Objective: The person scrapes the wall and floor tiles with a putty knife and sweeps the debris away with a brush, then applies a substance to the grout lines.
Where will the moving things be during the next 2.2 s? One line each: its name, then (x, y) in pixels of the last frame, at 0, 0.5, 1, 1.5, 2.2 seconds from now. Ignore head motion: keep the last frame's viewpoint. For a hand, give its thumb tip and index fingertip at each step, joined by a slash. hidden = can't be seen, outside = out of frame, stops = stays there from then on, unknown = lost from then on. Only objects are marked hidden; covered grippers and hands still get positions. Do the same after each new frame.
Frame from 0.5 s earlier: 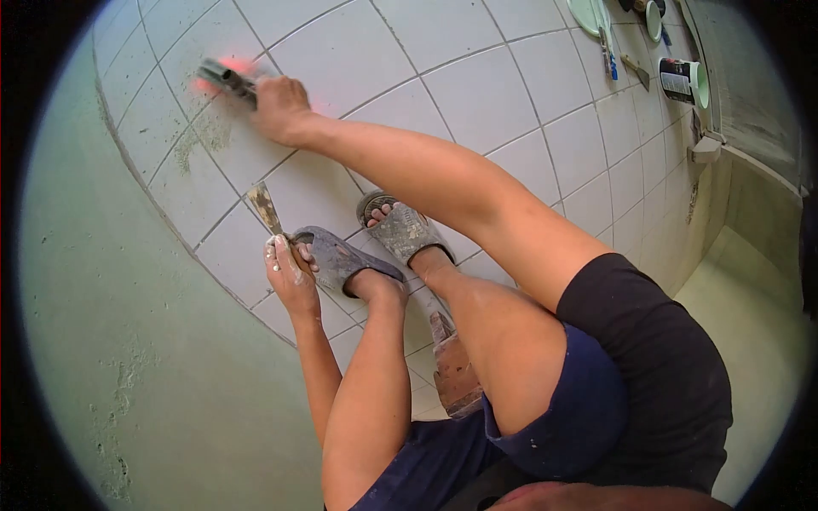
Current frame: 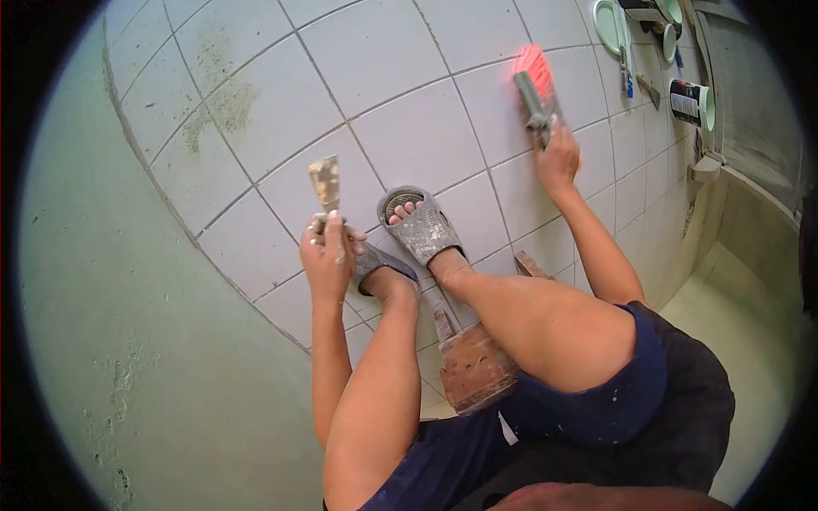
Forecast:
red and gray broom head: (536, 92) (525, 128) stops
putty knife with wooden handle: (331, 204) (398, 186) (410, 122) (414, 128) (428, 37)
left hand: (334, 214)/(341, 224) (404, 203)/(403, 205) (366, 179)/(341, 154) (348, 198)/(313, 157) (347, 199)/(310, 155)
right hand: (534, 139)/(553, 119) (400, 178)/(395, 194) (406, 107)/(403, 120) (411, 110)/(407, 116) (424, 32)/(419, 36)

